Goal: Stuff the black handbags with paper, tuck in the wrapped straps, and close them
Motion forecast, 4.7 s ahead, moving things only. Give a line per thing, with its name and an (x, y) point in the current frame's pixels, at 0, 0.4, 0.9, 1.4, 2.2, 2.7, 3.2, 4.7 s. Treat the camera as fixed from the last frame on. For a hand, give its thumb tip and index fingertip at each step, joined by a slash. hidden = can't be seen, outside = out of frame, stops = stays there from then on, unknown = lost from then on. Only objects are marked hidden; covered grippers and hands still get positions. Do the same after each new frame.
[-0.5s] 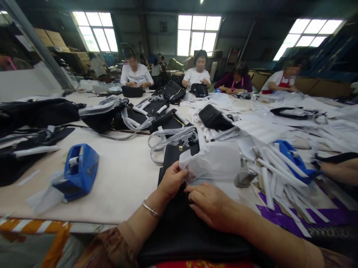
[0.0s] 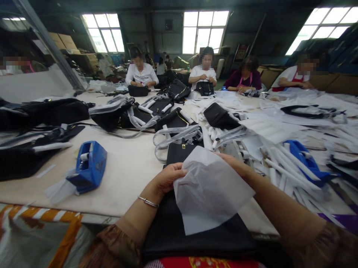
white tissue paper sheet: (210, 188) (198, 195) (197, 184) (190, 181) (188, 177) (186, 176) hidden (193, 176)
left hand: (190, 172)/(193, 169) (185, 173)/(186, 166) (172, 168)/(173, 162) (167, 190)/(160, 177) (165, 167)/(163, 169) (164, 164)/(162, 162) unknown
right hand: (212, 153)/(208, 157) (208, 174)/(207, 159) (211, 162)/(207, 148) (183, 200)/(178, 176) (182, 196)/(175, 173) (183, 193)/(174, 172) unknown

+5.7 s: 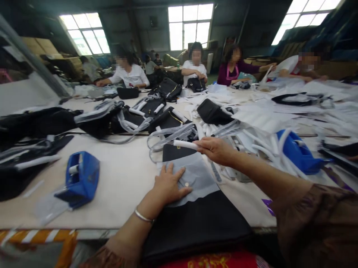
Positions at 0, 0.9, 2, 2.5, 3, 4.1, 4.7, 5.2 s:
black handbag with buckle flap: (193, 208) (193, 208) (194, 204) (189, 211) (190, 214) (188, 214) (187, 216) (192, 214)
white tissue paper sheet: (190, 179) (189, 188) (189, 188) (189, 188) (189, 188) (189, 188) (181, 195) (184, 194)
white foam roll: (186, 145) (171, 164) (177, 166) hidden hidden hidden hidden hidden
left hand: (191, 189)/(183, 168) (191, 191)/(183, 168) (190, 192)/(180, 167) (190, 191)/(180, 167) (179, 198)/(176, 175) (172, 197)/(161, 170) (170, 188)/(159, 170) (175, 180)/(166, 180)
right hand: (198, 149)/(193, 146) (180, 164)/(174, 164) (177, 154)/(179, 147) (177, 151)/(179, 152) (186, 178)/(188, 184) (192, 191)/(184, 190) (202, 183)/(196, 175) (210, 189)/(204, 182)

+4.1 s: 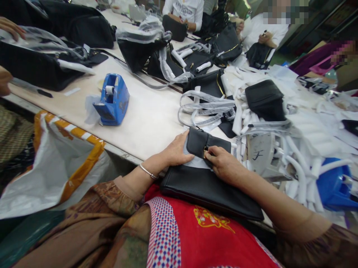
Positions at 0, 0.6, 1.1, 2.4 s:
black handbag with buckle flap: (208, 177) (212, 178) (212, 178) (249, 248)
white tissue paper sheet: (197, 162) (204, 160) (204, 160) (222, 191)
left hand: (192, 157)/(190, 130) (196, 149)/(188, 129) (202, 145)/(189, 141) (224, 175)/(212, 153)
right hand: (211, 162)/(202, 158) (232, 161)/(227, 152) (236, 169)/(231, 161) (278, 191)/(255, 177)

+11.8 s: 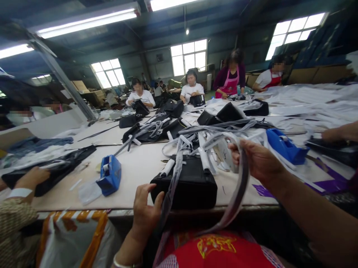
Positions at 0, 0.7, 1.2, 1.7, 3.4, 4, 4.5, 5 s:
black handbag with gold zipper and wrapped straps: (186, 182) (182, 169) (186, 178) (192, 180) (201, 192) (197, 193) (196, 191) (201, 190)
left hand: (161, 195)/(157, 187) (149, 187)/(151, 189) (167, 132)/(165, 129) (162, 175)/(172, 179) (182, 188)/(177, 190) (175, 178)/(169, 185) (172, 186)/(173, 190) (173, 191)/(176, 191)
right hand: (235, 146)/(230, 148) (189, 130)/(189, 129) (191, 125)/(192, 129) (215, 163)/(206, 169) (211, 187)/(204, 186) (219, 172)/(219, 169) (175, 178)/(166, 183) (177, 179)/(179, 180)

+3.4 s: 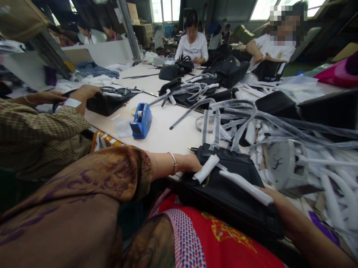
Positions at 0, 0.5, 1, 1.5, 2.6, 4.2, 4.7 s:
black handbag with gold zipper and wrapped straps: (229, 190) (228, 191) (226, 187) (231, 188) (241, 195) (230, 192) (240, 191)
left hand: (205, 170)/(199, 169) (204, 159)/(196, 163) (197, 164)/(196, 168) (194, 167)/(197, 168) (197, 172)/(202, 157) (210, 189)/(204, 185) (208, 189)/(209, 184)
right hand: (250, 196)/(237, 187) (268, 184)/(266, 178) (204, 158)/(191, 157) (204, 159)/(205, 161) (204, 168)/(202, 172) (204, 167)/(199, 169) (282, 198)/(271, 210)

